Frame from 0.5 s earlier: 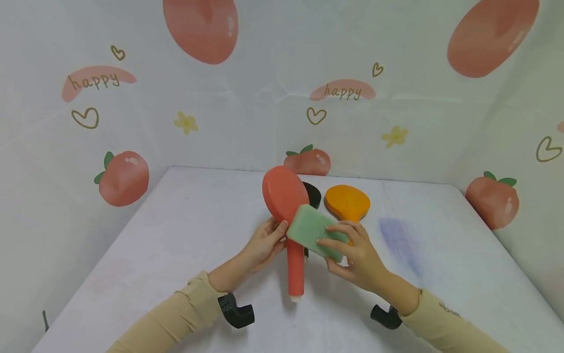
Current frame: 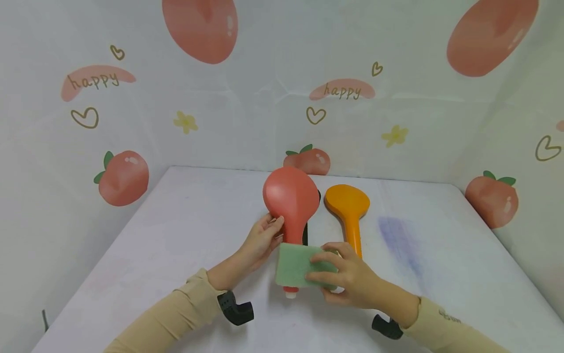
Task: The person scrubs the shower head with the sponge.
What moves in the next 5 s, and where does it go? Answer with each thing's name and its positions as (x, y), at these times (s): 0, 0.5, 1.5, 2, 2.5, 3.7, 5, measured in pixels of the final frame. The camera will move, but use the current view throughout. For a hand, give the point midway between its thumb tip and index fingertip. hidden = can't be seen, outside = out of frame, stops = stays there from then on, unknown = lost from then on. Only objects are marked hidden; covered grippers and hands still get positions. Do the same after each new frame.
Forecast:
green sponge: (306, 266) (311, 246) (313, 227) (303, 269) (315, 227) (301, 277) (315, 229)
left hand: (283, 216) (283, 217) (283, 220) (279, 216) (281, 216) (272, 209) (276, 212)
right hand: (312, 284) (316, 264) (315, 249) (310, 285) (319, 251) (307, 292) (319, 251)

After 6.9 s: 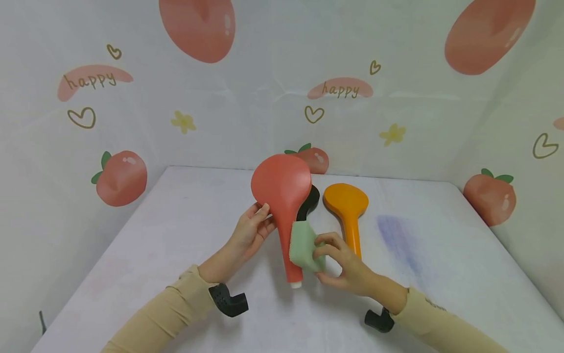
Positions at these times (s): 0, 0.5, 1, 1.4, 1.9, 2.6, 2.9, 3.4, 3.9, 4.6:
red shower head: (284, 203) (274, 195) (266, 193) (263, 193) (261, 193) (261, 189) (260, 187) (262, 191) (258, 201) (252, 206)
green sponge: (306, 246) (312, 246) (316, 238) (305, 243) (305, 243) (313, 243) (314, 244) (324, 227) (340, 216) (346, 218)
left hand: (267, 203) (258, 194) (249, 190) (246, 191) (244, 190) (244, 188) (244, 188) (246, 193) (245, 198) (239, 198)
right hand: (312, 268) (317, 264) (320, 250) (310, 266) (311, 264) (318, 246) (319, 244) (332, 233) (348, 223) (351, 225)

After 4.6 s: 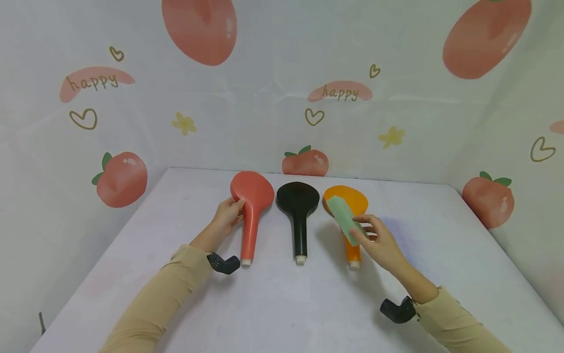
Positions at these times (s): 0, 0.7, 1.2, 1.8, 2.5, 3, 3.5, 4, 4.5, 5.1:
green sponge: (345, 220) (344, 221) (347, 219) (355, 215) (353, 217) (351, 214) (339, 202) (310, 212) (331, 195) (326, 202)
left hand: (240, 199) (232, 203) (246, 193) (290, 221) (299, 226) (296, 225) (298, 235) (299, 243) stops
right hand: (351, 227) (351, 227) (353, 226) (361, 220) (359, 222) (355, 220) (343, 214) (314, 232) (331, 216) (329, 222)

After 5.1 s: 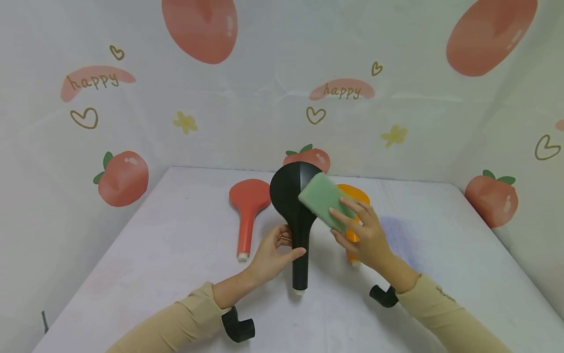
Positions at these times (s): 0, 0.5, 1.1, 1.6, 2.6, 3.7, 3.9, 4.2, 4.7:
black shower head: (300, 216) (303, 217) (305, 220) (306, 221) (310, 227) (310, 226) (309, 226) stops
green sponge: (327, 202) (322, 201) (325, 191) (328, 185) (337, 173) (297, 220) (304, 210) (310, 204) (335, 194)
left hand: (299, 242) (300, 245) (302, 247) (302, 249) (304, 255) (304, 251) (304, 252) (305, 251) (301, 247)
right hand: (330, 222) (327, 219) (329, 209) (330, 201) (334, 186) (303, 238) (309, 228) (310, 224) (335, 212)

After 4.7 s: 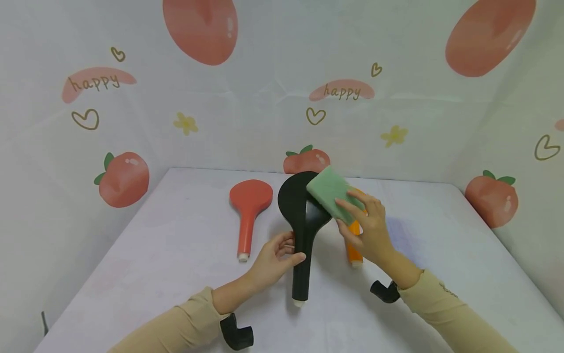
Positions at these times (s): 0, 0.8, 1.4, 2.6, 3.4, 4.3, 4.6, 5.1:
green sponge: (335, 194) (334, 195) (339, 192) (345, 189) (353, 178) (354, 174) (358, 175) (353, 177)
left hand: (301, 247) (302, 243) (303, 246) (298, 243) (296, 241) stops
right hand: (335, 212) (336, 218) (343, 210) (351, 204) (366, 182) (370, 174) (369, 177) (362, 180)

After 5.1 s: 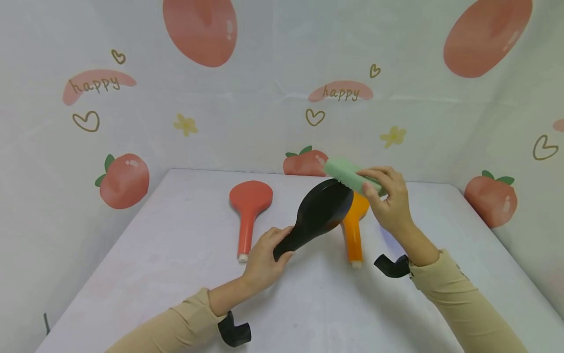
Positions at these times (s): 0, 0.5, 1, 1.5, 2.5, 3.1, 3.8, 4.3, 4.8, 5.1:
black shower head: (311, 224) (313, 226) (312, 228) (311, 229) (313, 225) (307, 222) (300, 214) (310, 221) (309, 229) (309, 231)
green sponge: (352, 177) (347, 180) (335, 186) (322, 199) (302, 225) (317, 221) (345, 204) (337, 203) (320, 205) (308, 210)
left hand: (292, 242) (294, 243) (293, 245) (293, 246) (292, 249) (290, 241) (291, 234) (311, 249) (312, 253) (310, 253)
right hand: (360, 180) (349, 187) (335, 197) (320, 216) (301, 246) (321, 242) (344, 221) (330, 223) (322, 227) (312, 235)

